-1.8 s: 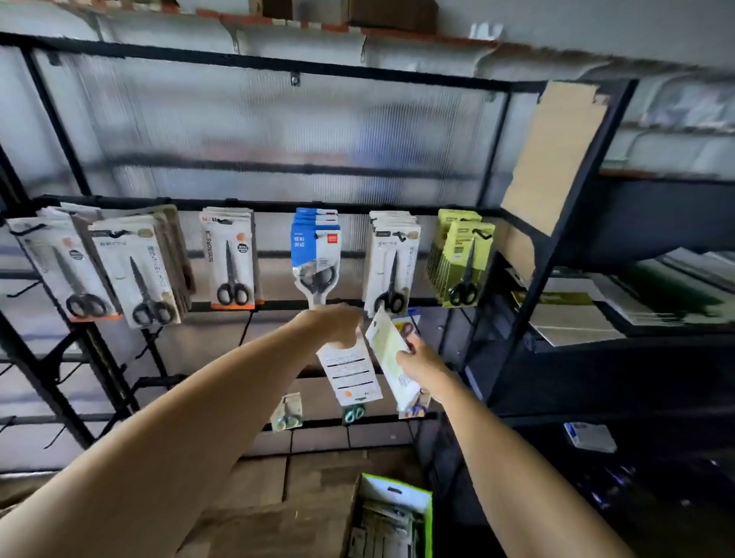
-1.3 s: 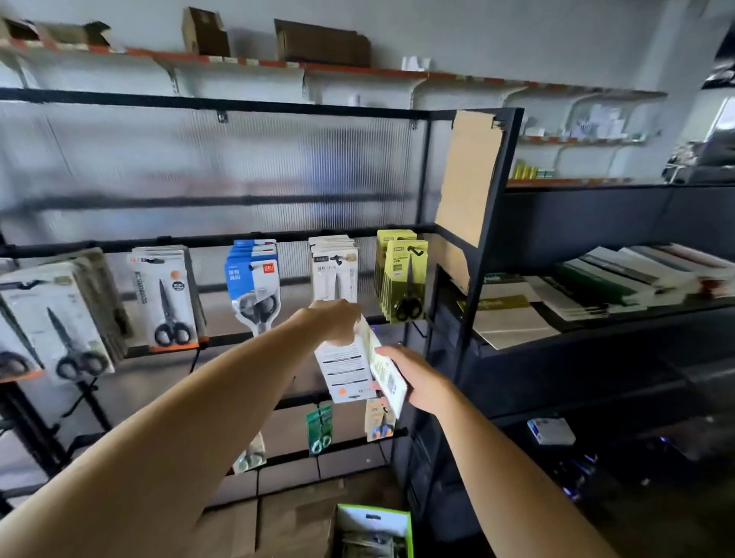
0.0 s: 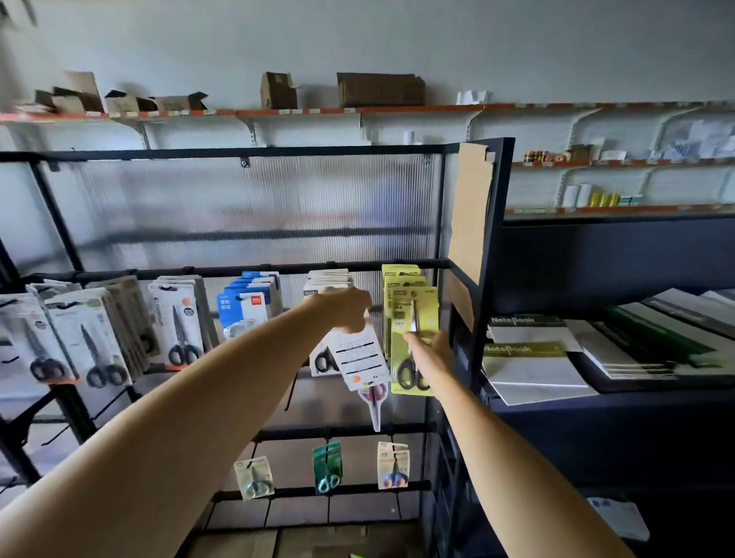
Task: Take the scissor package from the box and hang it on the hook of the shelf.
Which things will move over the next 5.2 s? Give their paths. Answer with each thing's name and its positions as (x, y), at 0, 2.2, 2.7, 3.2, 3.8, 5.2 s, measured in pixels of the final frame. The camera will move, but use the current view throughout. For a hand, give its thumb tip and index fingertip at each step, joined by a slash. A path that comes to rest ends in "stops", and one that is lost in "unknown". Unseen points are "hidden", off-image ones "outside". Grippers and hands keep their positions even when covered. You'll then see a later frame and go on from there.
yellow-green scissor package: (413, 341) (404, 319) stops
white and orange scissor package: (359, 354) (319, 450) (240, 460) (63, 421) outside (34, 335)
right hand: (406, 331)/(422, 336) (338, 418)/(345, 398) (247, 437)/(247, 436) (63, 394)/(66, 393) outside/(5, 318) (125, 532)/(149, 521)

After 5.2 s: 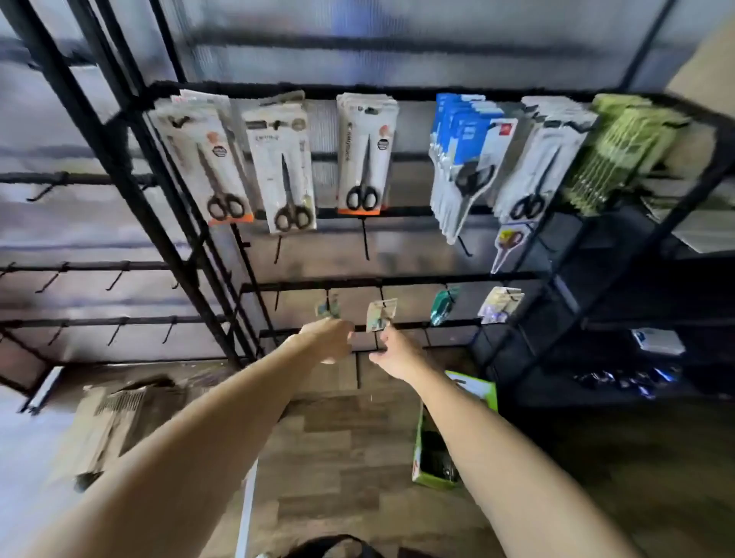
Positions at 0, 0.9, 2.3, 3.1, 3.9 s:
yellow-green scissor package: hidden hidden (452, 461) (465, 442) (480, 345)
yellow-green scissor package: hidden hidden (447, 451) (462, 430) (469, 349)
left hand: (343, 345)/(346, 337) (517, 396)/(507, 393) (448, 456)/(445, 455) (448, 420)/(452, 420) (465, 334)/(469, 334)
right hand: (371, 353)/(381, 346) (526, 424)/(536, 428) (456, 469)/(464, 466) (467, 454)/(473, 448) (487, 346)/(487, 348)

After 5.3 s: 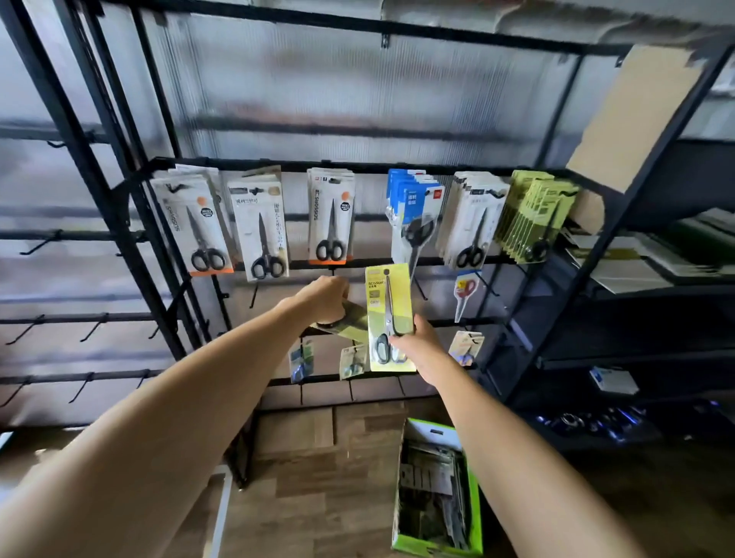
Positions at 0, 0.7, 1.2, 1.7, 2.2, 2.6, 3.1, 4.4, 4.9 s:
yellow-green scissor package: (389, 318) (471, 271) (576, 246) (590, 235) (582, 224) (566, 218) (572, 216) hidden hidden
yellow-green scissor package: (348, 323) (411, 282) (514, 250) (528, 240) (527, 235) (510, 239) (509, 249) (553, 231) (546, 226)
left hand: (334, 304)/(342, 301) (409, 249)/(419, 241) (523, 217)/(529, 208) (548, 204)/(548, 199) (548, 199)/(548, 196) (530, 205)/(531, 205) (525, 212)/(526, 210) (538, 204)/(542, 205) (527, 299)/(524, 294)
right hand: (391, 340)/(395, 326) (472, 276)/(470, 280) (568, 251)/(565, 256) (583, 238)/(579, 242) (572, 231)/(580, 238) (554, 227)/(555, 238) (526, 271)/(527, 270) (580, 198)/(578, 202) (536, 323)/(534, 320)

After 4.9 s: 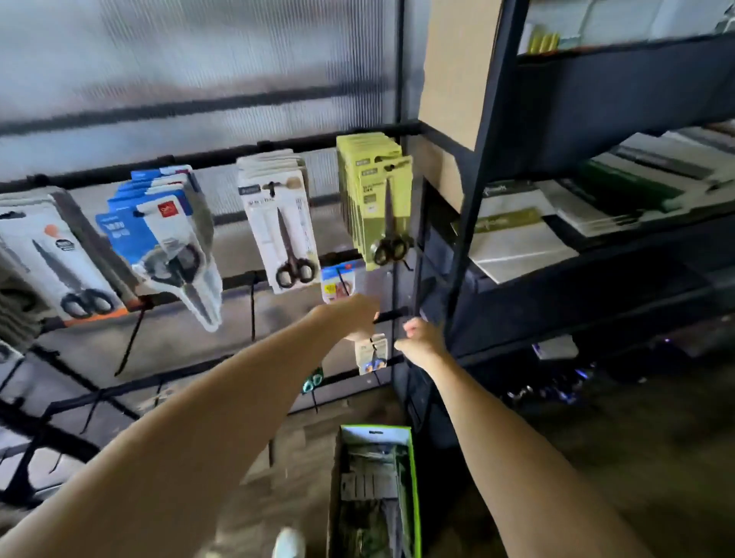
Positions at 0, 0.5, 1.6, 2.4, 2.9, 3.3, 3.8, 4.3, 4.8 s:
yellow-green scissor package: hidden hidden (360, 533) (368, 540) (364, 531) (363, 522) (364, 507) (350, 436) (271, 443)
yellow-green scissor package: hidden hidden (359, 520) (359, 525) (358, 528) (360, 508) (359, 489) (321, 452) (231, 430)
left hand: (372, 322)/(374, 310) (372, 435)/(372, 429) (344, 519)/(350, 517) unknown
right hand: (399, 343)/(403, 337) (391, 470)/(402, 462) (362, 552)/(374, 539) (362, 546)/(378, 539) (350, 540)/(367, 537) (355, 539)/(368, 526) (370, 525)/(370, 496) (341, 441)/(351, 470) (264, 430)/(273, 415)

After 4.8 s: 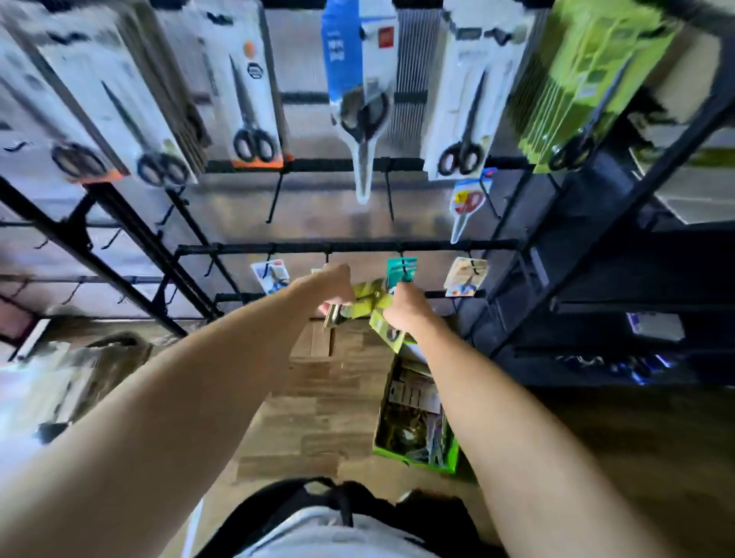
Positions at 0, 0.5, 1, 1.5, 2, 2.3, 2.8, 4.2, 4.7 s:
yellow-green scissor package: (390, 322) (334, 321) (404, 260) (604, 147) (617, 128) (625, 122) (587, 108) hidden hidden
yellow-green scissor package: (356, 301) (276, 303) (336, 262) (505, 165) (550, 129) (542, 136) (517, 139) (611, 119) (602, 108)
left hand: (348, 300)/(344, 293) (262, 286)/(260, 292) (320, 221)/(337, 216) (513, 104)/(521, 110) (568, 63)/(566, 71) (565, 78)/(562, 77) (539, 82)/(536, 78) (579, 85)/(590, 90) (529, 230)/(525, 225)
right hand: (392, 308)/(398, 298) (344, 317)/(340, 310) (426, 282)/(423, 265) (639, 151)/(629, 161) (673, 106)/(657, 120) (678, 108)/(657, 126) (611, 145)/(634, 151) (688, 34)/(683, 36) (552, 236)/(554, 239)

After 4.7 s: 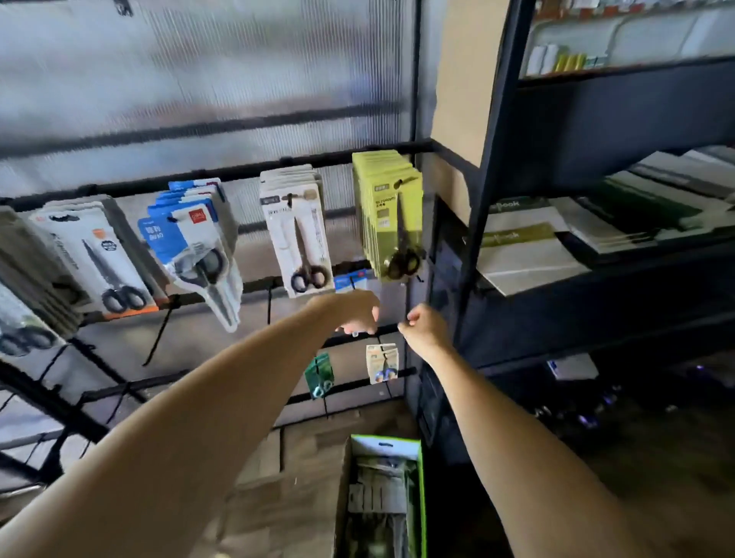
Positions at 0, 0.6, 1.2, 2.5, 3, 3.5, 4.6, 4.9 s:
yellow-green scissor package: hidden hidden hidden (369, 548) (373, 547) (370, 525) (335, 380) (282, 376)
yellow-green scissor package: hidden hidden hidden (358, 544) (365, 539) (365, 518) (314, 397) (258, 401)
left hand: (370, 330)/(372, 324) (372, 497)/(379, 493) (352, 523)/(356, 522) (340, 542)/(355, 547) (356, 536)/(358, 528) (358, 511)/(356, 510) (313, 384)/(315, 377) (246, 372)/(254, 363)
right hand: (402, 327)/(406, 329) (403, 536)/(411, 531) outside/(373, 554) outside/(373, 546) outside (365, 541)/(377, 529) (309, 414)/(333, 389) (255, 391)/(287, 382)

